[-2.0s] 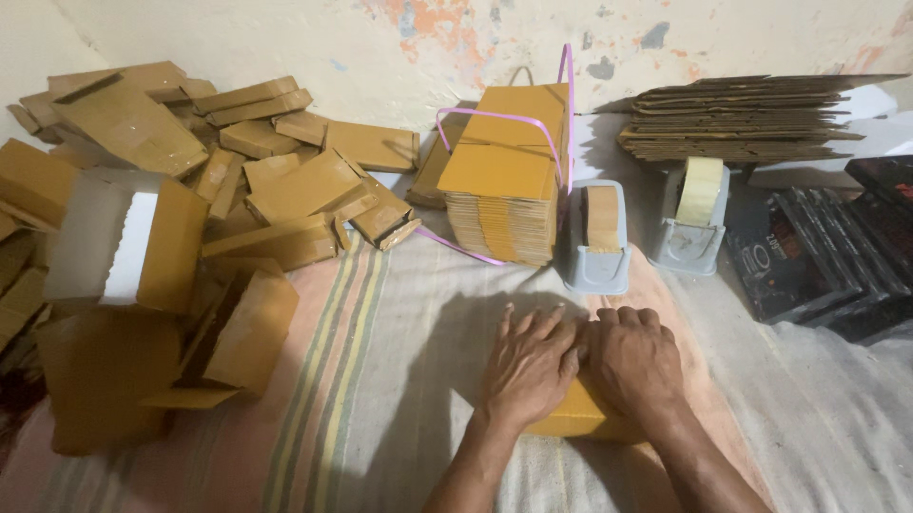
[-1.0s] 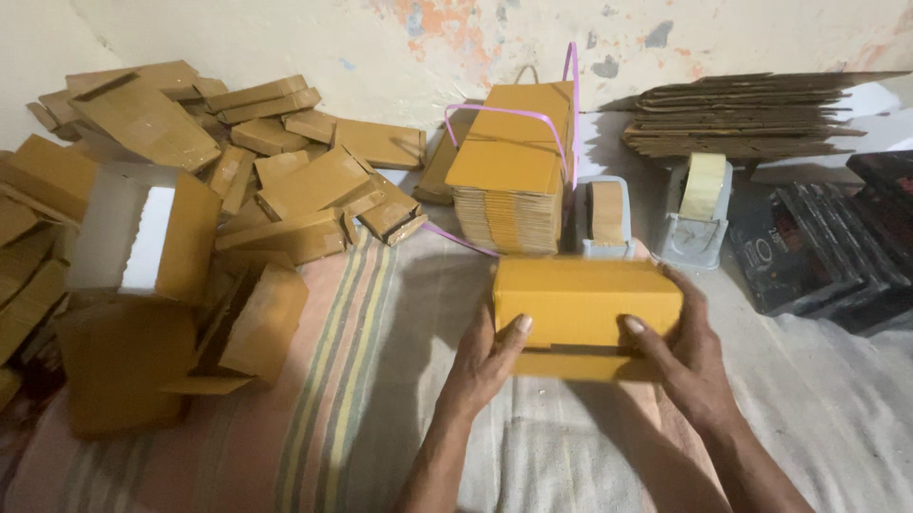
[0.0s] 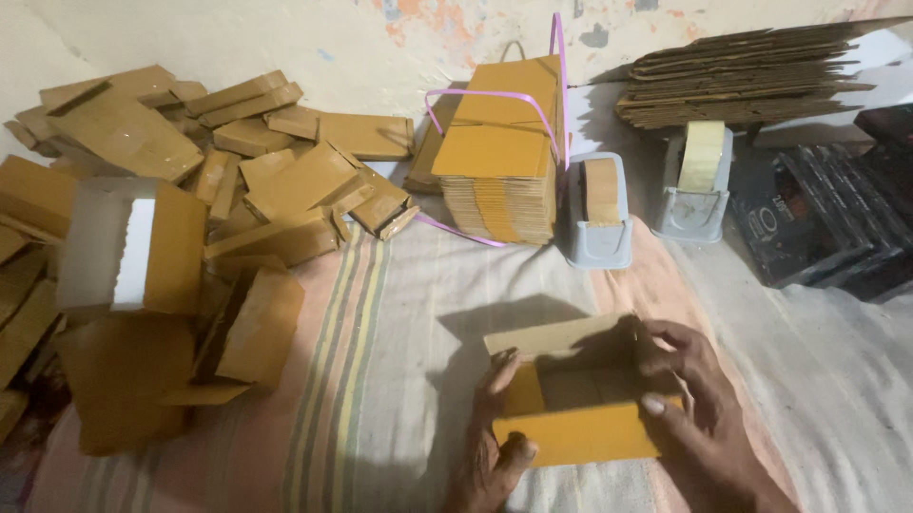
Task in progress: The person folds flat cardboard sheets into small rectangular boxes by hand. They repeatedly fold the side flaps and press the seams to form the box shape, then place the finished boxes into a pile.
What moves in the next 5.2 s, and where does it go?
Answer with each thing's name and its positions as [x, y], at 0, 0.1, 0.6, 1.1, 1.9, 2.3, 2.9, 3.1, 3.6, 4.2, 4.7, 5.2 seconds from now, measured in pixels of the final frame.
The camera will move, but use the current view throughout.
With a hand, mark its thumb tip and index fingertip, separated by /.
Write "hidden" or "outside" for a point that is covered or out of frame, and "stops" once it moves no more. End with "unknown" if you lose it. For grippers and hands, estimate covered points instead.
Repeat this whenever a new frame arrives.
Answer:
small yellow-brown cardboard box: [582, 395] [585, 401] [579, 340] [582, 334] [571, 341] [571, 350] [585, 346] [586, 345] [590, 348] [584, 347] stops
left hand: [526, 436]/[513, 364] [538, 452]/[525, 386] [562, 397]/[550, 332] [557, 385]/[555, 337] [535, 351]/[515, 310] [543, 352]/[502, 294] [483, 352]/[491, 302] [476, 346]/[480, 296] [576, 344]/[561, 310] [557, 312]/[536, 284] [552, 320]/[534, 289] [535, 309]/[520, 306]
right hand: [648, 402]/[642, 369] [651, 425]/[645, 388] [619, 361]/[633, 303] [635, 356]/[633, 313] [605, 358]/[624, 311] [604, 343]/[634, 284] [499, 351]/[504, 307] [478, 347]/[485, 299] [601, 328]/[622, 288] [607, 324]/[627, 287] [584, 325]/[606, 282] [604, 314]/[624, 295]

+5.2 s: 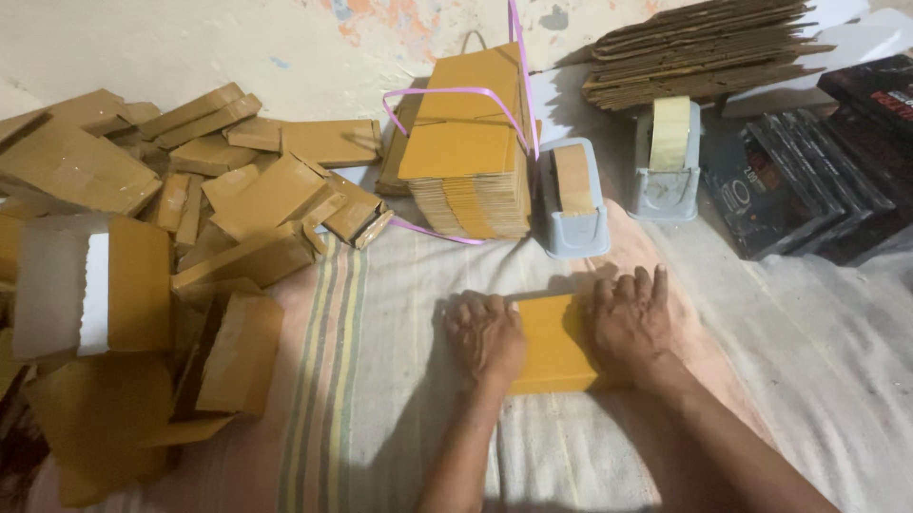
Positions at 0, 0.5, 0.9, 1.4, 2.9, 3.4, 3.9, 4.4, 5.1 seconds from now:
left hand: [516, 307]/[501, 305] [520, 300]/[509, 304] [546, 304]/[535, 303] [547, 311]/[529, 300] [537, 313]/[524, 295] stops
right hand: [586, 305]/[605, 283] [589, 298]/[604, 290] [553, 312]/[568, 301] [582, 307]/[593, 282] [578, 313]/[595, 291] [571, 317]/[602, 298] [581, 310]/[603, 300] [589, 312]/[605, 300] [576, 315]/[597, 293]

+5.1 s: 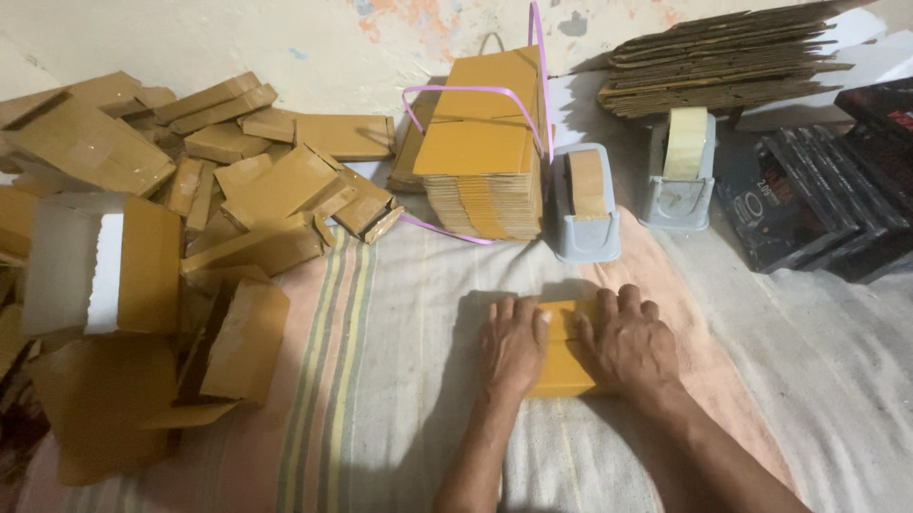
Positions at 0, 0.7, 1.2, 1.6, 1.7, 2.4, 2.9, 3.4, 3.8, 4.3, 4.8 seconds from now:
small yellow-brown cardboard box: [569, 348] [570, 342] [571, 342] [572, 339] [570, 341] [570, 342] [570, 337] [571, 343] [561, 371] [568, 376] [568, 378]
left hand: [543, 316]/[532, 297] [570, 417]/[552, 329] [550, 399]/[523, 323] [573, 397]/[556, 291] [568, 395]/[550, 294] [555, 348]/[489, 297] [543, 336]/[502, 303] [532, 378]/[506, 305] [531, 347]/[519, 346] [529, 323]/[520, 335] [555, 322]/[545, 340]
right hand: [585, 319]/[606, 299] [562, 397]/[563, 317] [586, 390]/[605, 307] [590, 390]/[573, 292] [596, 392]/[568, 292] [602, 331]/[629, 287] [603, 314]/[636, 283] [619, 376]/[609, 315] [598, 378]/[591, 332] [538, 334]/[554, 331] [559, 324]/[570, 327]

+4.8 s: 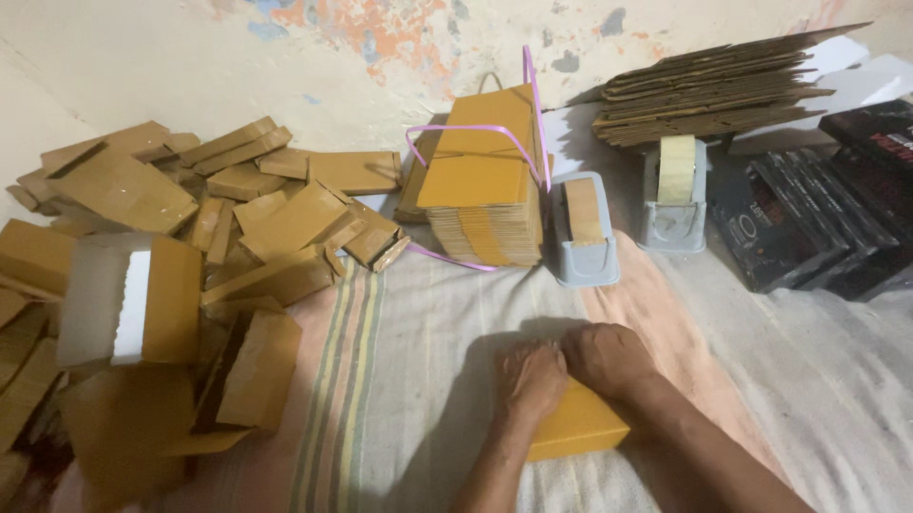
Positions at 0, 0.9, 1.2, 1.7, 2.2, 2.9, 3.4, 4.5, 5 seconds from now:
left hand: [558, 347]/[550, 365] [586, 461]/[558, 364] [569, 459]/[540, 368] [581, 428]/[540, 367] [561, 381]/[536, 345] [558, 374]/[534, 346] [550, 378]/[534, 347] [548, 380]/[533, 352] [529, 391]/[532, 348]
right hand: [563, 350]/[574, 352] [602, 460]/[576, 350] [630, 453]/[599, 351] [592, 435]/[593, 350] [574, 386]/[585, 336] [577, 383]/[597, 337] [599, 381]/[590, 334] [596, 378]/[588, 333] [605, 380]/[593, 335]

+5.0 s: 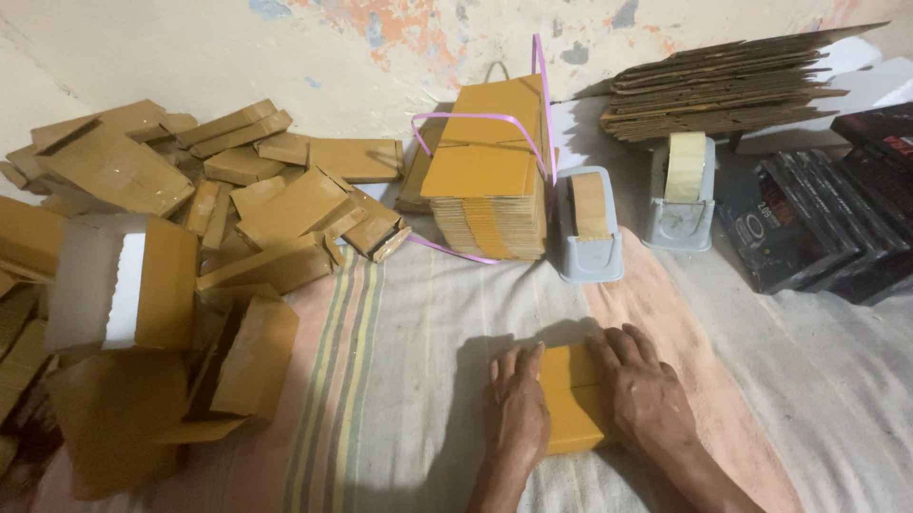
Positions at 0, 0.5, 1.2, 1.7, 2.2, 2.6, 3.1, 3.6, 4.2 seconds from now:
left hand: [530, 385]/[534, 343] [544, 362]/[525, 341] [579, 373]/[552, 337] [564, 395]/[529, 340] [540, 406]/[511, 360] [543, 392]/[500, 356] [489, 397]/[493, 354] [520, 362]/[529, 357] [566, 333]/[561, 327]
right hand: [608, 376]/[597, 331] [545, 388]/[546, 340] [584, 373]/[593, 328] [580, 374]/[594, 326] [599, 397]/[605, 349] [599, 437]/[623, 397] [645, 411]/[651, 375] [462, 462]/[429, 416] [685, 201]/[685, 167]

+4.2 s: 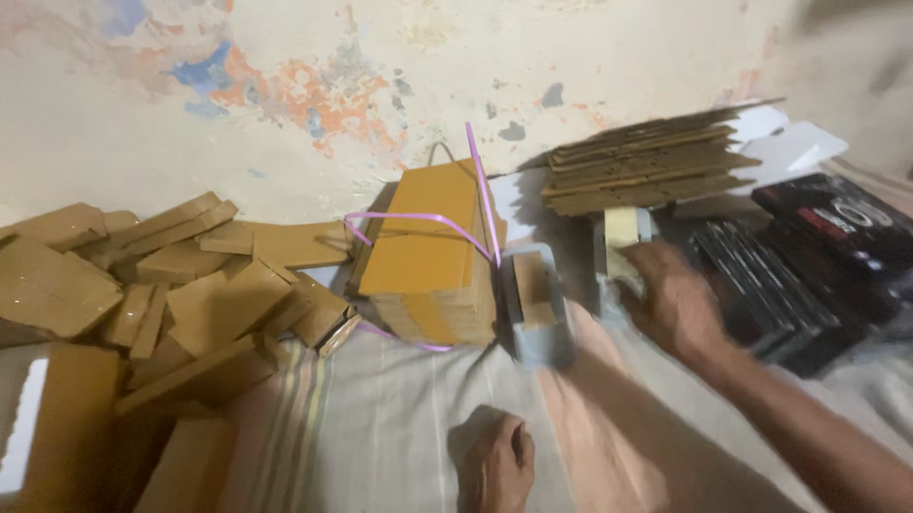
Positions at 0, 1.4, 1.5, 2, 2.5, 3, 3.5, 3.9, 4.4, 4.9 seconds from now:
stack of flat cardboard box blanks: [645, 162] [631, 150] [638, 143] [585, 284] [513, 454] [499, 489] outside outside outside [514, 431]
yellow-brown foldable cardboard box blank: hidden hidden hidden hidden [530, 369] [550, 389] [530, 459] outside outside outside
left hand: [523, 432]/[519, 424] [530, 430]/[522, 423] [528, 432]/[521, 429] [415, 419]/[462, 388] [415, 396]/[433, 382] [437, 363]/[430, 374] [375, 488]/[393, 487] outside/[435, 506] outside outside
right hand: [624, 291]/[619, 256] [649, 181]/[649, 154] [657, 164]/[667, 151] [670, 338]/[647, 304] [554, 487]/[518, 428] [500, 482]/[483, 422] [634, 449]/[652, 408] outside/[625, 481] outside/[666, 506] [627, 470]/[617, 388]

